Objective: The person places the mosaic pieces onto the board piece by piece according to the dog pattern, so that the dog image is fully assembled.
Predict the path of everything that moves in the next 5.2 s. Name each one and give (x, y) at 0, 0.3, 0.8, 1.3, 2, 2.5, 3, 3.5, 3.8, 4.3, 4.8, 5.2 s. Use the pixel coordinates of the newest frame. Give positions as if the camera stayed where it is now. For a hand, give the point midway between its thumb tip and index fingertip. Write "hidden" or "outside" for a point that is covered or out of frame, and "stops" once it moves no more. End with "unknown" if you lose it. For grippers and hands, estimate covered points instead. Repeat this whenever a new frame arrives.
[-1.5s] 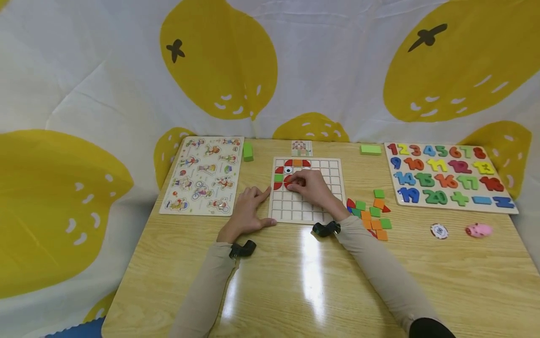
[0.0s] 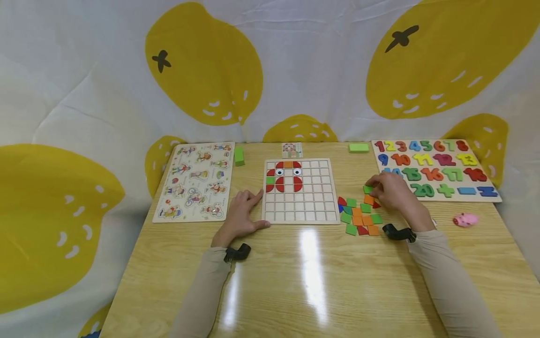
green square tile: (368, 190) (363, 185) (325, 176) (345, 183) (345, 183) (345, 183) (345, 183) (345, 183) (345, 183) (319, 181) (289, 197) (290, 196)
orange square tile: (356, 212) (356, 212) (356, 212) (356, 212) (355, 194) (293, 184) (289, 187) stops
right hand: (370, 190) (365, 183) (329, 176) (355, 189) (353, 193) (294, 186) (288, 189) (338, 179) (348, 184) (319, 183) (288, 200) (290, 198)

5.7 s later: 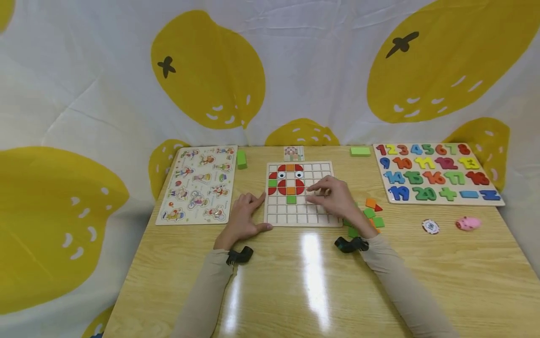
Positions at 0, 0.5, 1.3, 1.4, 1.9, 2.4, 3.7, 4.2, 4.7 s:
green square tile: (353, 205) (353, 205) (293, 206) stops
green square tile: (348, 221) (348, 221) (348, 221) (348, 221) (348, 221) (348, 220) (292, 218) stops
right hand: (309, 197) (350, 203) (293, 210) (292, 211) (292, 211) (346, 219) (292, 222) (296, 219) (357, 226)

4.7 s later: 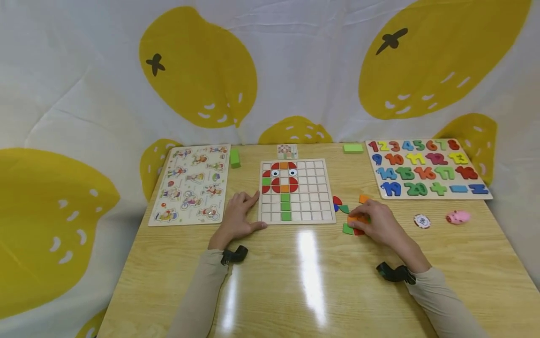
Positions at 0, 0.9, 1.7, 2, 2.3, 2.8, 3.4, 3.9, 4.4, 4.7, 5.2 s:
orange square tile: (353, 221) (297, 197) stops
orange square tile: (364, 198) (364, 198) (363, 199) (363, 199) (360, 195) (298, 198) (295, 205) stops
orange square tile: (362, 221) (362, 221) (362, 221) (362, 221) (362, 221) (362, 221) (362, 221) (362, 221) (362, 222) (356, 206) (305, 195)
right hand: (350, 222) (296, 198) (338, 191) (362, 200) (358, 194) (300, 201) (296, 206) (311, 205) (364, 223) (355, 207) (305, 196)

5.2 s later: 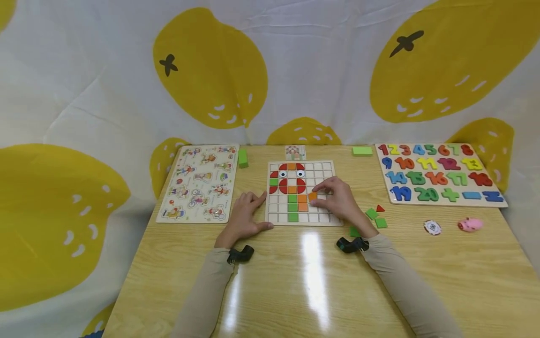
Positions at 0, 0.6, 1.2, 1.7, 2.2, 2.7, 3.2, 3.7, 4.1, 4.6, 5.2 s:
orange square tile: (378, 235) (378, 235) (378, 235) (378, 235) (377, 237) (346, 205) (313, 207) stops
dark green quarter-circle tile: (352, 212) (352, 212) (352, 212) (352, 212) (352, 212) (352, 212) (352, 212) (352, 212) (352, 211) (354, 197) (326, 193)
right hand: (313, 198) (308, 204) (310, 206) (332, 211) (374, 240) (347, 207) (313, 210) (336, 199) (351, 212) (354, 200) (328, 193)

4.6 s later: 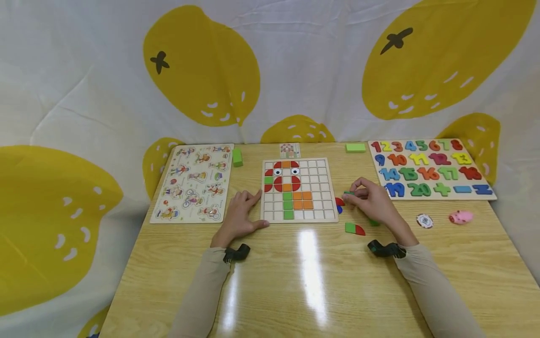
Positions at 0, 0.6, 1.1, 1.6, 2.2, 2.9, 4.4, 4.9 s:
dark green quarter-circle tile: (348, 193) (321, 190) (316, 195) stops
green square tile: hidden hidden hidden hidden (366, 211) (318, 202) stops
green square tile: (374, 223) (374, 223) (374, 223) (374, 223) (374, 223) (374, 223) (341, 204) (319, 213)
right hand: (348, 196) (322, 190) (317, 195) (355, 200) (365, 209) (318, 205) (342, 206) (320, 216)

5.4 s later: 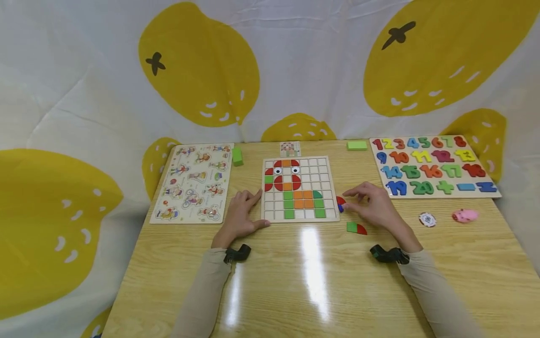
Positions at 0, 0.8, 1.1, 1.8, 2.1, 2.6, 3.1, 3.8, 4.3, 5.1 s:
red quarter-circle tile: (341, 200) (343, 185) (318, 164) (305, 170) stops
green square tile: (352, 227) (352, 227) (352, 227) (352, 227) (352, 227) (352, 227) (350, 209) (306, 176) stops
right hand: (343, 203) (343, 184) (319, 164) (304, 169) (311, 165) (354, 224) (352, 208) (306, 176) (311, 176) (369, 233)

